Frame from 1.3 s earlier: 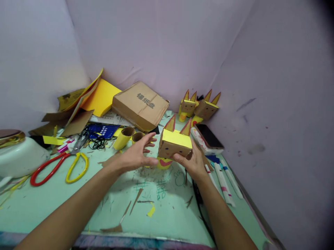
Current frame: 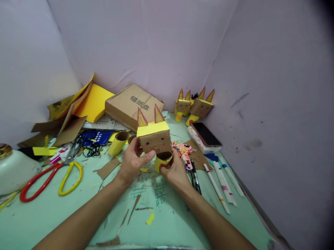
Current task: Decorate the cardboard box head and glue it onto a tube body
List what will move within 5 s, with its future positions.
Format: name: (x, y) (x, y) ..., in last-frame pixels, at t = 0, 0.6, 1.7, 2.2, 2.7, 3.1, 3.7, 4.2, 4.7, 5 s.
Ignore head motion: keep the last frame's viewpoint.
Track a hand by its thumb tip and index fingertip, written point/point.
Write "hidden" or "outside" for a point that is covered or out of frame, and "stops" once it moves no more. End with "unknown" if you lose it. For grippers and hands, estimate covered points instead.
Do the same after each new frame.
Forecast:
cardboard box head with pointed ears: (154, 138) (164, 145) (165, 148) (166, 149) (168, 148) (169, 152) (169, 152) (176, 141) (172, 144) (171, 144)
yellow tube with red heart: (163, 162) (164, 166) (162, 171) (162, 171) (161, 169) (161, 171) (160, 172) (162, 170) (161, 173) (160, 172)
left hand: (156, 150)/(149, 137) (163, 157)/(155, 141) (162, 160)/(155, 141) (164, 167)/(157, 141) (166, 173)/(169, 162) (166, 174)/(169, 164) (166, 174)/(170, 165) (173, 174)/(171, 162) (170, 184)/(171, 168) (169, 183)/(171, 169)
right hand: (160, 166)/(163, 151) (155, 169)/(155, 157) (173, 157)/(174, 134) (170, 161)/(168, 136) (171, 159)/(171, 135) (169, 165)/(170, 139) (169, 165)/(170, 140) (178, 149)/(175, 135) (175, 149)/(173, 139) (172, 149)/(170, 140)

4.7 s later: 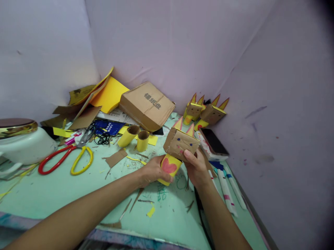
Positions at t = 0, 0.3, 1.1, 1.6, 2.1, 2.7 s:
cardboard box head with pointed ears: (182, 144) (180, 144) (184, 144) (187, 142) (169, 158) (169, 162)
yellow tube with red heart: (169, 169) (167, 169) (167, 171) (160, 162) (161, 182) (161, 182)
left hand: (175, 182)/(177, 167) (174, 181)/(177, 168) (175, 180)/(174, 171) (161, 171)/(162, 165) (174, 166)/(170, 142) (170, 164)/(169, 151)
right hand: (185, 150)/(183, 140) (182, 149)/(179, 140) (187, 147)/(186, 139) (198, 142)/(185, 138) (184, 146)/(168, 148) (175, 162)/(174, 151)

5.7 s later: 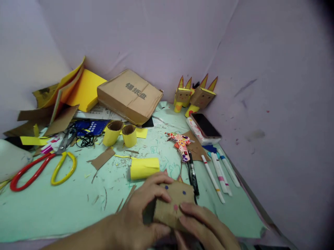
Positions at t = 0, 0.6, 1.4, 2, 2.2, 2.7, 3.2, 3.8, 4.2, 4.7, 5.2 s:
cardboard box head with pointed ears: (173, 203) (163, 178) (163, 182) (163, 182) (163, 182) (163, 181) (164, 181) (164, 181) (162, 184) (163, 181) (164, 180)
left hand: (170, 228)/(170, 198) (155, 193)/(167, 183) (156, 198)/(164, 200) (157, 197)/(166, 199) (156, 198)/(167, 195) (157, 195)/(166, 195) (158, 195)/(166, 195) (156, 197)/(165, 195) (148, 205)/(156, 180) (154, 193)/(160, 188) (157, 194)/(166, 193)

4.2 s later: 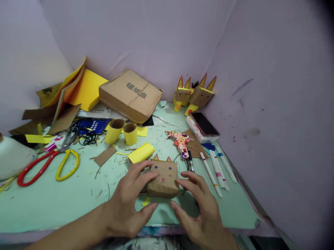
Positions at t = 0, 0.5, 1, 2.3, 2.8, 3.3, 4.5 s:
cardboard box head with pointed ears: (163, 178) (163, 175) (164, 175) (163, 140) (180, 132) (168, 124) (161, 134)
yellow tube with red heart: (141, 153) (141, 153) (141, 153) (141, 153) (146, 151) (154, 150) (151, 159)
left hand: (150, 197)/(157, 174) (155, 187)/(161, 182) (158, 187)/(167, 186) (150, 138)/(152, 131) (149, 158)/(147, 137) (161, 156)/(159, 143) (160, 147)/(152, 127)
right hand: (178, 200)/(178, 182) (169, 192)/(165, 185) (168, 190)/(163, 189) (176, 143)/(171, 133) (184, 132)/(185, 124) (168, 129)/(173, 115) (157, 146)/(161, 122)

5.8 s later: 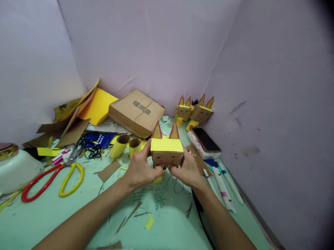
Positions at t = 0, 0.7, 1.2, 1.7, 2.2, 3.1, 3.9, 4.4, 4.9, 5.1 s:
cardboard box head with pointed ears: (166, 152) (168, 153) (168, 147) (164, 153) (163, 152) (161, 155) (164, 156) (163, 158) (160, 154) (148, 143)
left hand: (160, 164)/(161, 142) (160, 164)/(160, 143) (158, 164)/(157, 138) (159, 184)/(164, 169) (160, 163)/(155, 140) (159, 165)/(151, 143) (161, 167)/(150, 143) (161, 170)/(151, 144) (159, 165)/(150, 144) (152, 154)/(142, 138)
right hand: (170, 166)/(165, 146) (167, 165)/(166, 146) (166, 163)/(170, 143) (163, 169)/(164, 142) (162, 171)/(163, 140) (155, 183)/(152, 168) (155, 183)/(150, 172) (157, 184)/(151, 174) (159, 188)/(152, 174) (175, 172)/(167, 159)

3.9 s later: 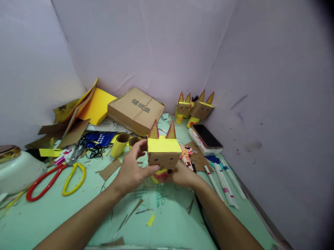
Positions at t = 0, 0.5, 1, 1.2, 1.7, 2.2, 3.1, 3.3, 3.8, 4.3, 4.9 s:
cardboard box head with pointed ears: (163, 153) (163, 156) (160, 151) (147, 140) (153, 135) (125, 131) (109, 139) stops
yellow tube with red heart: (159, 176) (161, 177) (161, 176) (160, 172) (160, 172) (160, 172) (160, 172) (160, 172) (161, 173) (159, 167) (155, 164)
colorful patterned glue gun: (186, 155) (186, 155) (186, 155) (186, 155) (186, 155) (184, 151) (177, 147) (180, 148) (192, 129) (183, 127) (186, 139)
plain yellow cardboard tube: (119, 146) (119, 146) (119, 146) (119, 146) (121, 147) (128, 147) stops
left hand: (161, 164)/(150, 141) (161, 168)/(151, 142) (159, 163)/(150, 142) (151, 151)/(141, 136) (148, 140)/(151, 135) (130, 138)/(114, 123) (122, 146)/(125, 145) (136, 159)/(142, 160) (163, 184)/(162, 159) (168, 177)/(164, 167) (160, 174)/(161, 163)
right hand: (156, 180)/(151, 169) (158, 182)/(152, 172) (161, 185)/(153, 172) (175, 169)/(168, 157) (195, 157)/(197, 159) (190, 159)/(192, 161) (183, 162)/(189, 168) (188, 160)/(191, 168) (197, 153)/(198, 151) (205, 143)/(188, 154) (193, 161)/(185, 158)

